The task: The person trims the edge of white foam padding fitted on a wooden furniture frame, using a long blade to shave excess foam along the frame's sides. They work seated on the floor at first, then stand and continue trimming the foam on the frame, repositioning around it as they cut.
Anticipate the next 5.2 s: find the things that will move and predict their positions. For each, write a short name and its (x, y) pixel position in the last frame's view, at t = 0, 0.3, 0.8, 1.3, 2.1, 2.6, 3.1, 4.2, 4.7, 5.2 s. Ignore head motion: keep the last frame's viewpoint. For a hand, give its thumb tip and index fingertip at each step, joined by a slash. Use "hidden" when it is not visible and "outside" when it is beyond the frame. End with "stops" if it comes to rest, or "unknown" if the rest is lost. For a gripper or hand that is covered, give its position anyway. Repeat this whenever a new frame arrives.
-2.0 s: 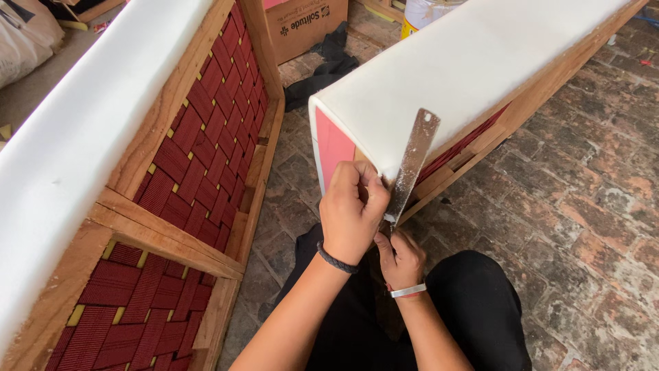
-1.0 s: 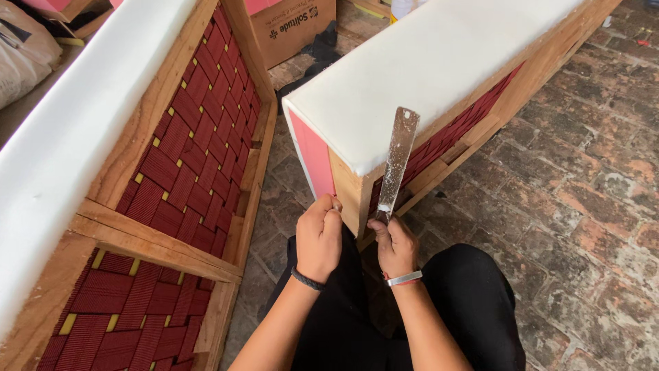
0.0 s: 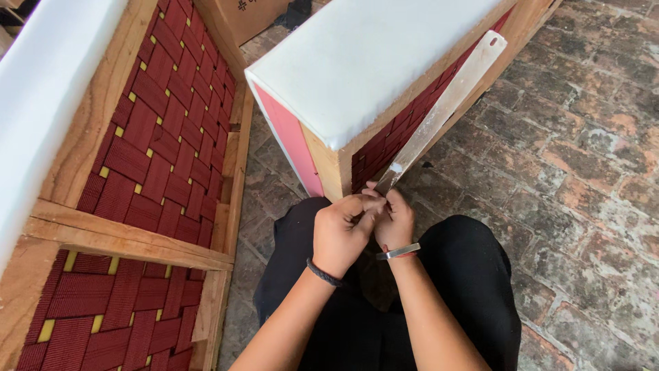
long metal blade: (438, 115) (452, 114) (449, 113) (463, 126) (422, 136) (419, 144) (479, 147) outside outside outside
wooden frame with white foam and pink end: (396, 72) (396, 72) (396, 72) (396, 72) (396, 72) (396, 72) (396, 72) outside outside outside
left hand: (376, 210)/(378, 204) (405, 203)/(389, 200) (409, 173)/(412, 166) (382, 220)/(386, 214) (386, 244)/(386, 219) (386, 241)/(385, 220) (389, 231)/(380, 230) (316, 117)/(299, 66) (226, 107)/(206, 39) (202, 78)/(215, 51)
right hand: (376, 201)/(372, 186) (383, 200)/(379, 195) (388, 206)/(383, 206) (416, 195)/(405, 196) (412, 192)/(401, 198) (402, 193)/(393, 198) (436, 190)/(423, 192) outside outside/(281, 6) outside/(276, 4)

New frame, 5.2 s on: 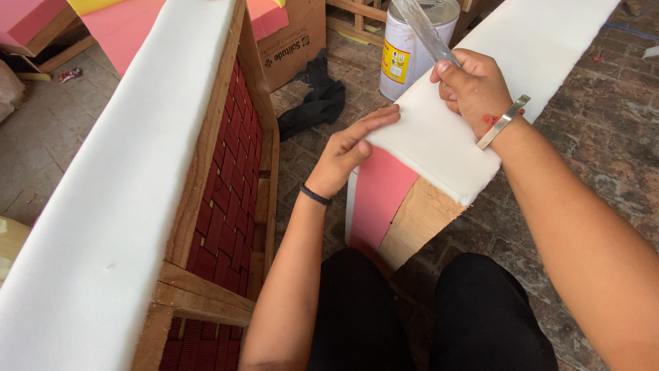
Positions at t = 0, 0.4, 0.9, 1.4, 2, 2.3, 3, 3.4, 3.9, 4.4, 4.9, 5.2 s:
long metal blade: (424, 31) (428, 35) (433, 35) (432, 26) (438, 28) (483, 8) (530, 4) outside (543, 16) (558, 15) outside (519, 7)
wooden frame with white foam and pink end: (510, 72) (516, 72) (520, 73) (524, 67) (538, 60) (553, 53) (574, 50) (586, 54) (586, 54) (586, 54) (591, 32) (570, 32)
left hand: (380, 146)/(394, 123) (413, 153)/(400, 136) (422, 173)/(423, 147) (352, 170)/(362, 158) (403, 125)/(403, 112) (463, 157)/(468, 131) (455, 160)/(466, 135) (474, 132)/(464, 135) (490, 117)/(468, 79) (430, 74)/(426, 70) (364, 111)/(394, 123) (352, 106)/(393, 103)
right hand: (439, 64)/(436, 81) (442, 67)/(440, 85) (446, 68)/(444, 85) (447, 66)/(446, 84) (455, 60)/(453, 83) (483, 46)/(472, 67) (490, 46)/(487, 48) (493, 46)/(490, 52) (511, 36)/(507, 44) (525, 70)/(525, 78) (522, 70)/(521, 80) (504, 72)/(503, 84)

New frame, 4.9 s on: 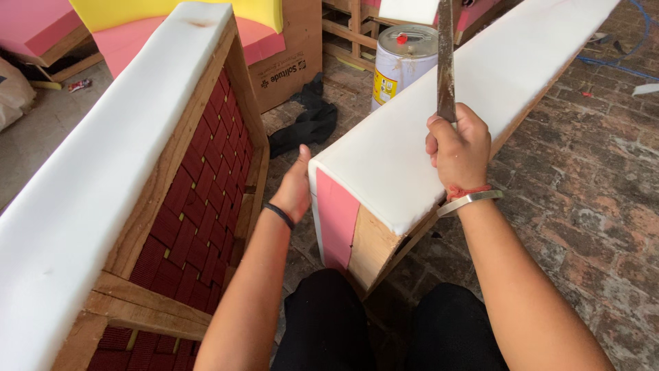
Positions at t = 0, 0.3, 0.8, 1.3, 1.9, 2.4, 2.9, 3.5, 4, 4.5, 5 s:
long metal blade: (446, 54) (427, 61) (417, 66) (423, 90) (429, 86) (421, 89) (424, 81) (418, 99) (414, 109) stops
wooden frame with white foam and pink end: (489, 88) (469, 87) (470, 94) (461, 101) (467, 100) (466, 99) (479, 90) (471, 96) (467, 101) stops
left hand: (305, 143)/(340, 155) (284, 139)/(332, 137) (332, 154)/(327, 151) (311, 176)/(317, 161) (338, 195)/(291, 171) (357, 184)/(353, 222) (350, 182)/(345, 223) (329, 242)/(328, 229) (378, 270)/(339, 239) (379, 274)/(322, 239) (357, 261)/(303, 226)
right hand: (434, 117)/(433, 126) (420, 118)/(420, 128) (412, 122)/(412, 134) (413, 128)/(414, 137) (415, 127)/(418, 133) (411, 125)/(415, 134) (414, 126)/(416, 134) (410, 128)/(412, 133) (405, 132)/(410, 141) stops

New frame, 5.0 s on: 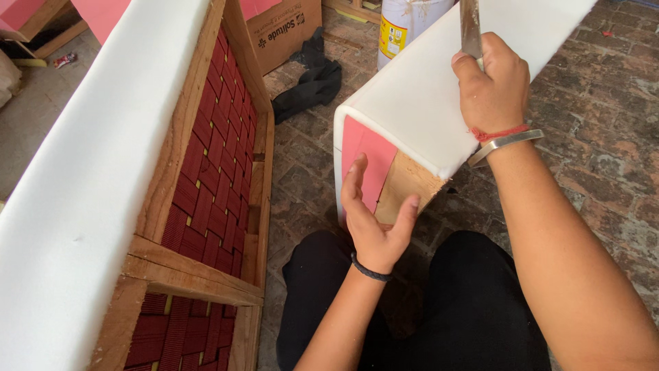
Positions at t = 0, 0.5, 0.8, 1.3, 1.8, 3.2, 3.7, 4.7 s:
long metal blade: (471, 25) (505, 15) (513, 15) (525, 1) outside outside outside outside
wooden frame with white foam and pink end: (505, 26) (520, 39) outside stops
left hand: (415, 195)/(354, 162) (498, 88)/(448, 39) (500, 119)/(457, 75) (500, 110)/(470, 74) (477, 78)/(480, 23) outside outside outside
right hand: (460, 55)/(468, 62) (488, 48)/(482, 56) (492, 47)/(489, 60) (500, 44)/(500, 60) (509, 17)/(502, 36) outside outside outside

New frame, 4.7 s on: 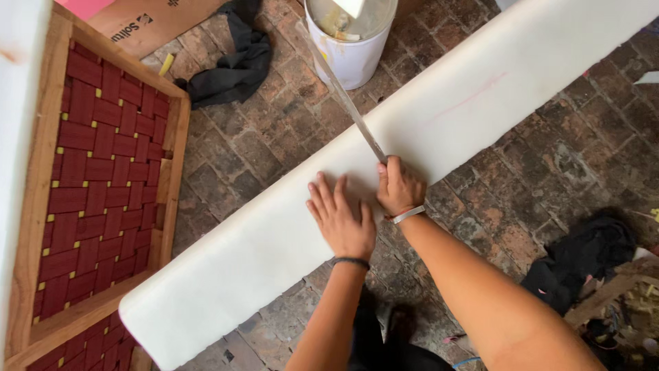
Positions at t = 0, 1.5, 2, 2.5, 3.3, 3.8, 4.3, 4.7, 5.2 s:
long metal blade: (344, 98) outside outside outside outside outside outside outside (648, 77)
left hand: (363, 203)/(342, 179) (363, 103)/(318, 114) (444, 85)/(405, 92) (437, 74)/(398, 83) outside outside (658, 31)/(614, 27) outside outside
right hand: (379, 162)/(387, 160) (447, 30)/(455, 28) (522, 17)/(525, 19) outside outside outside outside outside outside

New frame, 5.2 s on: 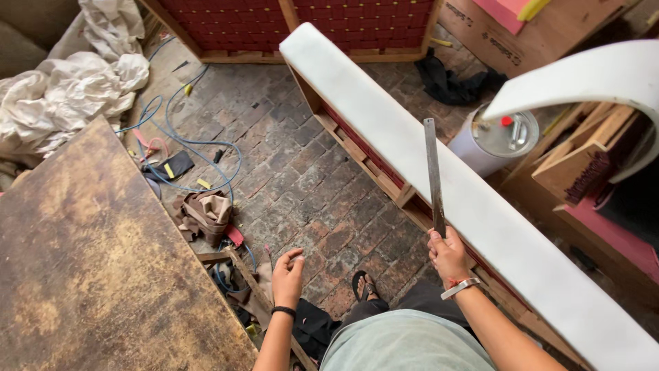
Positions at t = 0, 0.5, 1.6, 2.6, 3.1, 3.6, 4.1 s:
long metal blade: (435, 179) (381, 80) outside outside outside outside outside
left hand: (301, 257)/(301, 250) (259, 177)/(262, 173) (117, 34)/(135, 38) outside outside outside outside
right hand: (433, 231)/(430, 234) (385, 120)/(383, 125) outside outside outside outside outside

